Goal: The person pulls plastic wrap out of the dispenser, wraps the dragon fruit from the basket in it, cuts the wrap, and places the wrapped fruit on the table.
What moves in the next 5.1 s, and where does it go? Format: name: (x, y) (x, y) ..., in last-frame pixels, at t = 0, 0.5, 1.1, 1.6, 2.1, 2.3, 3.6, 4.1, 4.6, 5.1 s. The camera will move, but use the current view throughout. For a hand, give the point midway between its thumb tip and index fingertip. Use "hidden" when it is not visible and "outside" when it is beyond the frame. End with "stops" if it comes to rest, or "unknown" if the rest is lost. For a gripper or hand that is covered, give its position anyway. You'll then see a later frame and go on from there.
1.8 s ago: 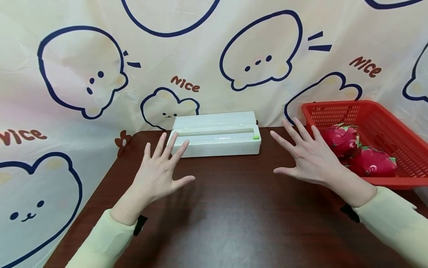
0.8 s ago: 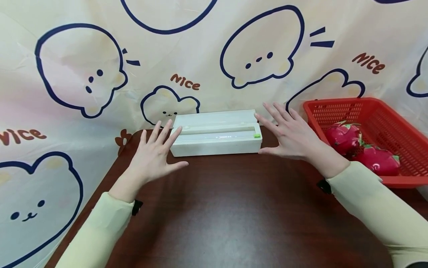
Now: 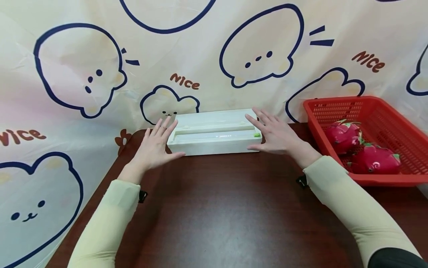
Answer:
clear plastic wrap sheet: (216, 136) (216, 136) (216, 136) (216, 135) (216, 135) (215, 134) (216, 133) (215, 131) (214, 129) (213, 126)
left hand: (177, 137) (181, 137) (180, 138) (180, 137) (180, 135) (180, 135) (179, 132) (177, 129) (175, 124) (171, 117)
right hand: (243, 132) (241, 136) (242, 136) (241, 135) (241, 132) (242, 131) (242, 126) (241, 123) (241, 118) (242, 111)

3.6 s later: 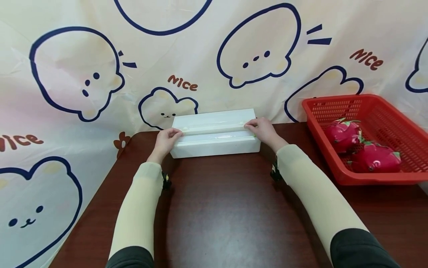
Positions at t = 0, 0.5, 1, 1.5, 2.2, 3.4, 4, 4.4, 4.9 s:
clear plastic wrap sheet: (214, 134) (213, 132) (213, 130) (211, 127) (211, 123) (209, 114) (208, 110) (206, 107) (206, 103)
left hand: (178, 133) (176, 131) (173, 125) (169, 118) (165, 110) (157, 95) (153, 84) (149, 78) (146, 70)
right hand: (241, 127) (240, 124) (240, 118) (240, 111) (240, 102) (241, 85) (242, 74) (242, 68) (242, 59)

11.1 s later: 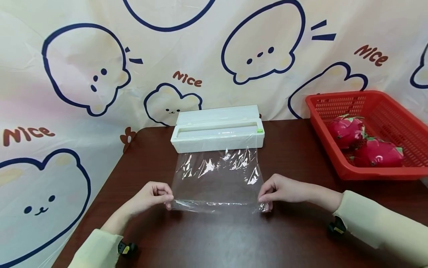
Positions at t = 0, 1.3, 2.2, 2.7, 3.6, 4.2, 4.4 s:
clear plastic wrap sheet: (217, 179) (218, 190) stops
left hand: (168, 200) (168, 218) (179, 176) (182, 182) unknown
right hand: (256, 204) (259, 224) (261, 203) (264, 196) (289, 162) (342, 128) (352, 128)

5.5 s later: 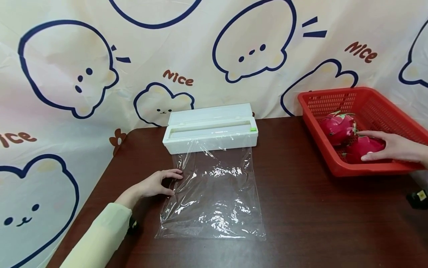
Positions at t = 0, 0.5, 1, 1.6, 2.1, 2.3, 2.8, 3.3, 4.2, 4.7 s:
pink dragon fruit: (367, 150) (367, 149) (367, 149) (363, 150) (361, 150) (361, 149) (363, 146) (369, 140) (355, 112) (307, 119)
right hand: (357, 145) (356, 143) (358, 144) (355, 146) (352, 147) (352, 147) (356, 143) (365, 136) (347, 108) (300, 119)

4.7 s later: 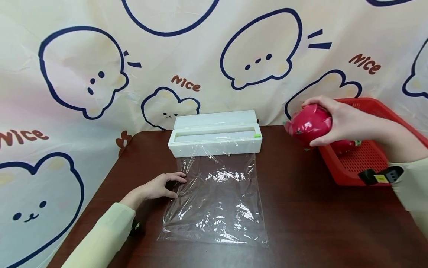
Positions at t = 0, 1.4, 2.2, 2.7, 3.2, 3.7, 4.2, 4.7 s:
pink dragon fruit: (312, 125) (231, 172) (225, 181) (226, 179) (223, 179) (220, 180) (225, 178) (226, 179)
right hand: (304, 125) (220, 173) (213, 180) (220, 179) (216, 179) (213, 178) (222, 174) (250, 170)

